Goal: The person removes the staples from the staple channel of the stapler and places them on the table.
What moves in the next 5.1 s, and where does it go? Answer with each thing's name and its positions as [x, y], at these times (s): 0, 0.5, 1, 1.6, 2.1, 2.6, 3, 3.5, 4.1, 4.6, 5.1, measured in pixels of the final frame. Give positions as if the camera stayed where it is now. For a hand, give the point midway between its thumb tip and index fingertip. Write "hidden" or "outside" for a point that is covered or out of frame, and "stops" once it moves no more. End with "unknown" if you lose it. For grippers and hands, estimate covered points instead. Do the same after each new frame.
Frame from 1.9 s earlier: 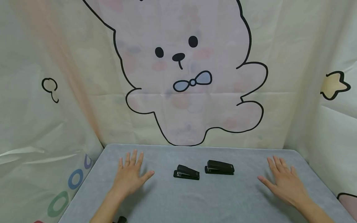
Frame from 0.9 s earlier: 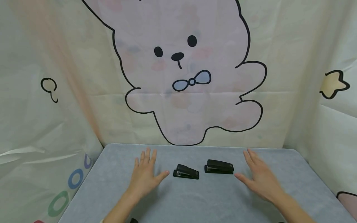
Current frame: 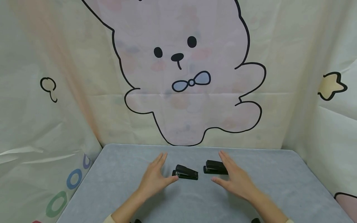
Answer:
black stapler: [186, 173] [186, 173] [186, 173] [186, 173] [186, 172] [189, 176] [194, 184] [200, 192] [203, 198] [201, 198] [200, 197]
left hand: [174, 166] [179, 168] [182, 171] [183, 170] [182, 171] [184, 175] [190, 182] [196, 191] [198, 199] [191, 200] [189, 199]
right hand: [218, 165] [207, 170] [204, 171] [197, 177] [197, 177] [200, 181] [206, 189] [212, 198] [215, 205] [205, 199] [197, 197]

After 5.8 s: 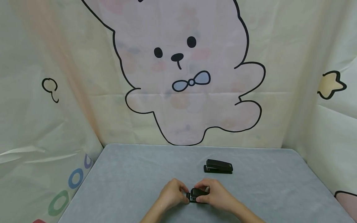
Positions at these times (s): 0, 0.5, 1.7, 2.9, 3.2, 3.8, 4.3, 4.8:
black stapler: [200, 195] [202, 196] [207, 198] [210, 198] [210, 198] [210, 199] [210, 199] [204, 198]
right hand: [197, 196] [201, 193] [223, 191] [238, 202] [238, 202] [232, 192] [220, 194] [208, 199]

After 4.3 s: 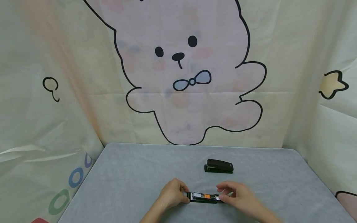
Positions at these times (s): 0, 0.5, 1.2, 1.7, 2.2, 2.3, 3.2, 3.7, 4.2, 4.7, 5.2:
black stapler: [210, 198] [205, 198] [200, 199] [199, 199] [199, 199] [199, 199] [199, 199] [206, 198] [210, 199] stops
silver strip of staples: [197, 195] [197, 195] [197, 195] [196, 195] [196, 194] [196, 194] [197, 195] [204, 191] [218, 187] [233, 184] [246, 182]
right hand: [220, 194] [208, 199] [203, 202] [202, 201] [203, 197] [202, 197] [202, 197] [210, 194] [223, 190] [239, 186] [252, 184]

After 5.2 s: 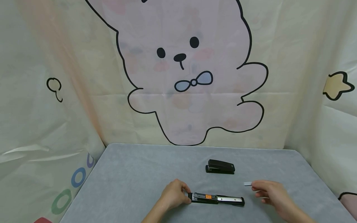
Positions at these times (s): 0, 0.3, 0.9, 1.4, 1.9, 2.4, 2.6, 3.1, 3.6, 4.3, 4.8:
black stapler: [212, 199] [212, 199] [212, 199] [212, 199] [212, 199] [212, 199] [212, 199] [212, 199] [212, 200] [208, 197] [203, 196]
silver strip of staples: [248, 183] [253, 185] [258, 191] stops
right hand: [254, 185] [259, 186] [264, 193] [266, 195] [260, 193] [250, 199] [248, 201] [242, 204] [240, 205] [236, 203] [230, 201]

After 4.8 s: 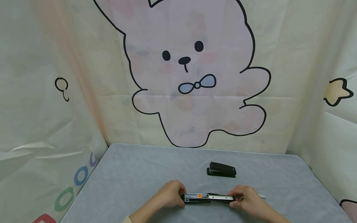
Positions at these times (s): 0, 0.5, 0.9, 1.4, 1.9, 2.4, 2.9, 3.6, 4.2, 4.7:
black stapler: [205, 198] [195, 190] [185, 185] [172, 180] [163, 176] [160, 177] stops
left hand: [186, 203] [176, 196] [167, 190] [156, 185] [147, 180] [142, 181] [142, 178] [173, 167] [197, 166] [210, 164]
right hand: [231, 203] [219, 197] [208, 191] [195, 186] [185, 183] [181, 183] [186, 178] [216, 174] [239, 175] [243, 173]

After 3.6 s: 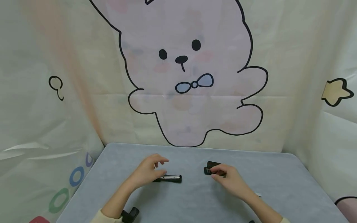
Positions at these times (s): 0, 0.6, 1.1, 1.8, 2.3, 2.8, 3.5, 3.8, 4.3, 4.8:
black stapler: [215, 167] [215, 167] [215, 167] [215, 167] [220, 169] [220, 170] [219, 175] [218, 179] [216, 187] [214, 196]
left hand: [170, 168] [195, 166] [207, 164] [213, 164] [214, 167] [214, 169] [212, 174] [210, 178] [208, 186] [205, 196]
right hand: [213, 174] [236, 175] [240, 173] [233, 172] [232, 172] [233, 173] [233, 180] [232, 185] [230, 192] [228, 202]

